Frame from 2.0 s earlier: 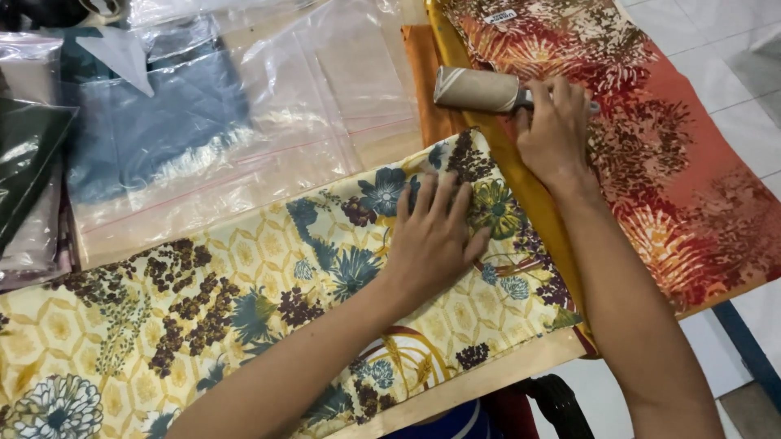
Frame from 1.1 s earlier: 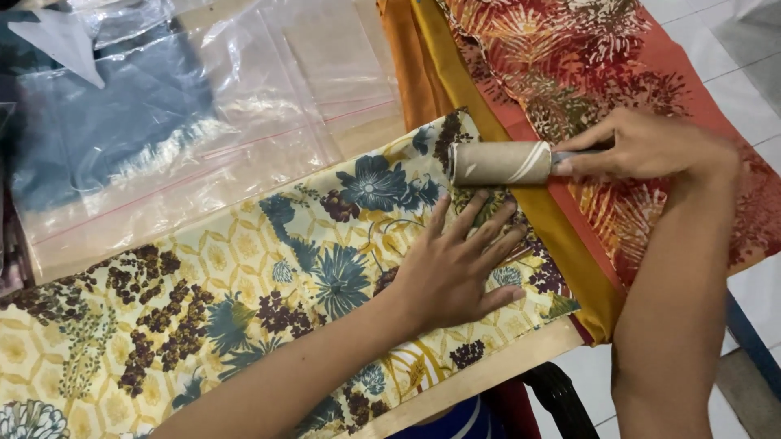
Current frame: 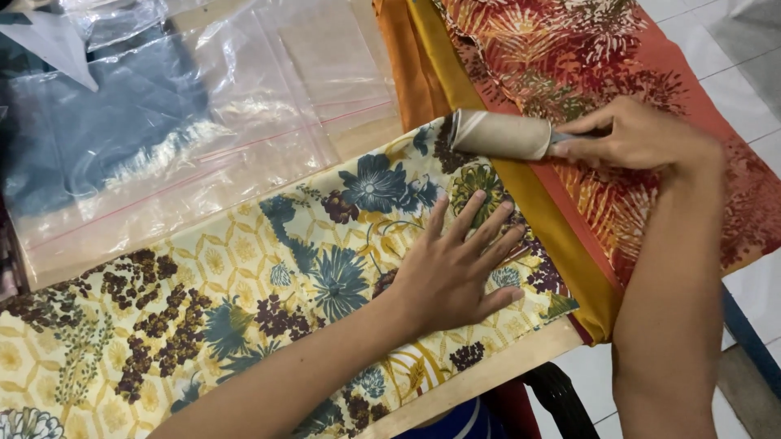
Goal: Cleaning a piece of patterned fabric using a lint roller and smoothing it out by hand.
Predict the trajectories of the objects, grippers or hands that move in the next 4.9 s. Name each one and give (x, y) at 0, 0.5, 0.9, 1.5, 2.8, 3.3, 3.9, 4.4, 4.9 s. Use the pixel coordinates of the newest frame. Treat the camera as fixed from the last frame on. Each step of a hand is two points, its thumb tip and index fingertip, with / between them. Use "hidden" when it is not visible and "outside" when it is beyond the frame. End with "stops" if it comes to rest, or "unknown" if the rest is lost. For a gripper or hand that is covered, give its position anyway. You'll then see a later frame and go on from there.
lint roller with gray handle: (520, 138) (520, 118) (520, 117) (539, 92) (515, 142) (528, 130) (529, 127) (526, 138) (519, 138)
left hand: (518, 294)/(517, 225) (519, 295)/(518, 226) (521, 296)/(520, 226) (466, 182)/(459, 154) (482, 214)/(431, 133) (482, 214)/(430, 133) (480, 211)/(431, 131) (485, 225)/(429, 133) (484, 225)/(430, 133)
right hand: (564, 157)/(553, 139) (556, 141)/(556, 130) (555, 140)/(559, 124) (594, 86)/(570, 117) (557, 107)/(590, 141) (572, 107)/(590, 146) (575, 110)/(593, 151) (581, 119)/(595, 168) (570, 121)/(586, 166)

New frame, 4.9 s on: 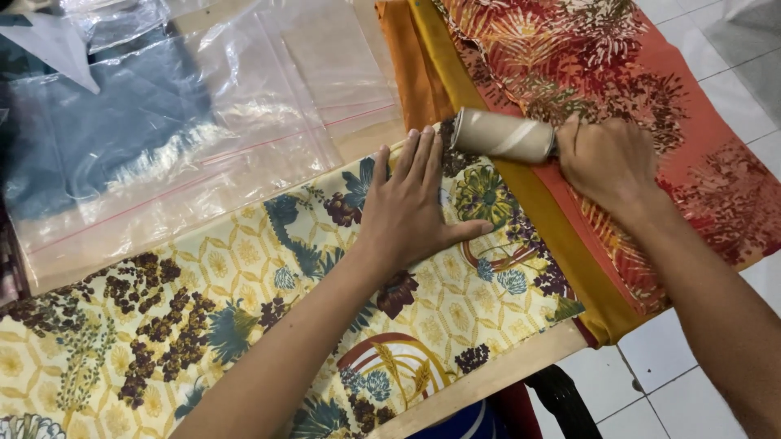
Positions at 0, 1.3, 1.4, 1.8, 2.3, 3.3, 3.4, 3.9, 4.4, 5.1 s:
lint roller with gray handle: (520, 139) (541, 189) (544, 182) (540, 210) (556, 239) (578, 268) (596, 263) (581, 282) (562, 295) (595, 290)
left hand: (489, 227)/(434, 136) (489, 234)/(434, 137) (490, 235)/(434, 136) (489, 235)/(434, 136) (492, 234)/(433, 136) (459, 195)/(438, 135) (458, 195)/(438, 137) (457, 195)/(437, 135) (489, 221)/(504, 184) (491, 261)/(500, 184)
right hand: (571, 122)/(587, 167) (595, 190)/(607, 245) (597, 182)/(607, 241) (594, 213)/(608, 264) (618, 242)/(624, 296) (606, 329)/(627, 347) (619, 325)/(644, 341) (608, 347)/(630, 361) (619, 332)/(620, 334) (661, 269)/(673, 311)

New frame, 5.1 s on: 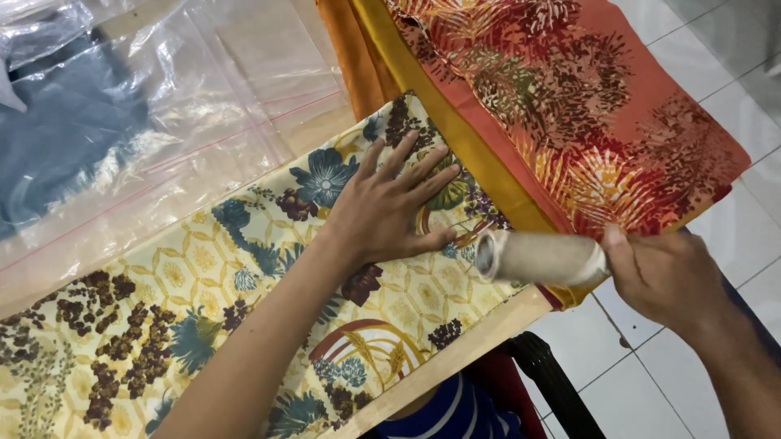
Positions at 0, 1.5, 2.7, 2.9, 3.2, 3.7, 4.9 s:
lint roller with gray handle: (558, 260) (494, 170) (450, 149) (428, 101) (440, 147) (441, 149) (407, 146)
left hand: (453, 241)/(456, 166) (511, 349)/(522, 282) (506, 351)/(530, 283) stops
right hand: (615, 233)/(630, 271) (527, 141)/(543, 160) (471, 121)/(493, 143) (464, 73)/(481, 109) (469, 116)/(473, 130) (467, 121)/(470, 127) (433, 111)/(448, 125)

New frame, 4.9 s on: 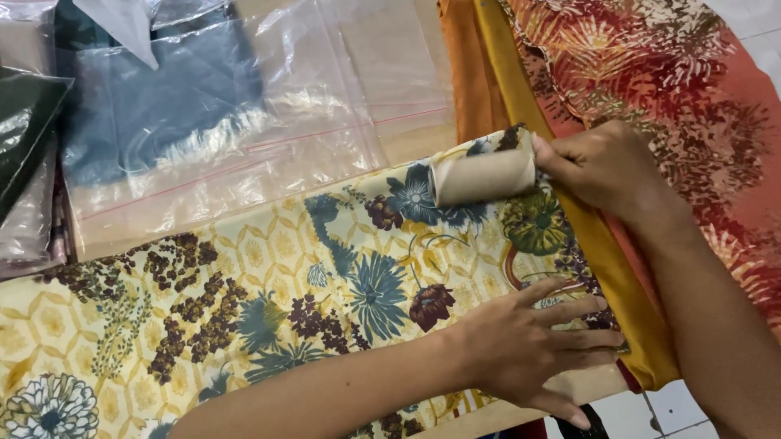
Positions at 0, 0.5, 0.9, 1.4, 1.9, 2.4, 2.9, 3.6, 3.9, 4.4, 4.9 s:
lint roller with gray handle: (500, 174) (504, 180) (494, 147) (504, 140) (452, 194) (432, 218) (435, 313) (431, 320) (443, 411) (475, 348) (501, 352)
left hand: (578, 421)/(611, 355) (575, 423)/(609, 354) (574, 423)/(609, 355) (587, 360)/(559, 344) (384, 281)/(363, 221) (354, 316)/(337, 217) (338, 332)/(339, 219) (344, 259)/(330, 234) (342, 259)/(327, 234) (344, 260)/(328, 235) (350, 259)/(343, 234)
right hand: (540, 146)/(549, 162) (544, 151)/(565, 176) (540, 125)/(566, 163) (555, 122)/(579, 174) (518, 233)/(500, 205) (495, 238)/(475, 207) (500, 316)/(478, 295) (505, 336)/(480, 306) (514, 405)/(484, 382) (552, 375)/(532, 340) (573, 372)/(550, 348)

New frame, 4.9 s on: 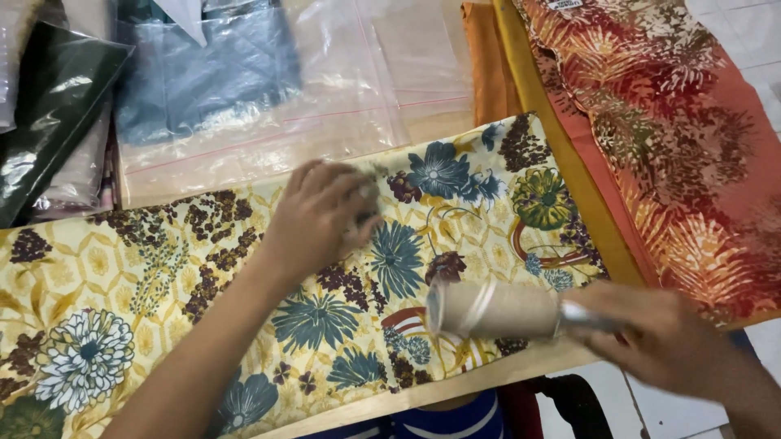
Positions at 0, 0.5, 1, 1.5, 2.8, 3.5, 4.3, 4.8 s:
lint roller with gray handle: (516, 311) (447, 172) (425, 164) (420, 157) (460, 135) (465, 125) (463, 140) (434, 168)
left hand: (382, 211)/(376, 190) (428, 284)/(420, 247) (425, 285)/(415, 255) (424, 286)/(416, 254) (377, 190)/(364, 166) (384, 209)/(354, 161) (382, 210)/(353, 159) (358, 194)/(354, 157)
right hand: (585, 328)/(563, 306) (517, 187)/(491, 162) (482, 174)/(465, 156) (474, 171)/(466, 149) (510, 148)/(501, 135) (513, 133)/(515, 132) (518, 142)/(516, 147) (483, 176)/(512, 178)

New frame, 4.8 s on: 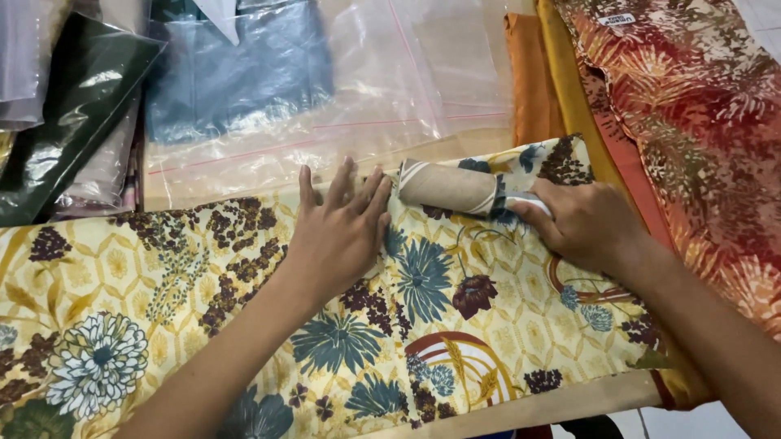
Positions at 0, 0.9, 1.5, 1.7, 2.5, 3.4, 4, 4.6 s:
lint roller with gray handle: (467, 191) (475, 361) (469, 390) (492, 295) (501, 305) (491, 352) (516, 342) (536, 322)
left hand: (390, 217)/(387, 177) (396, 224)/(387, 178) (402, 234)/(385, 175) (404, 236)/(387, 174) (404, 234)/(387, 175) (418, 250)/(382, 184) (414, 247)/(386, 182) (426, 247)/(376, 182)
right hand: (519, 204)/(550, 208) (540, 354)/(556, 344) (523, 380)/(547, 367) (558, 301)/(557, 301) (565, 323)/(566, 320) (562, 332)/(570, 327) (593, 325)/(590, 318) (603, 341)/(610, 352)

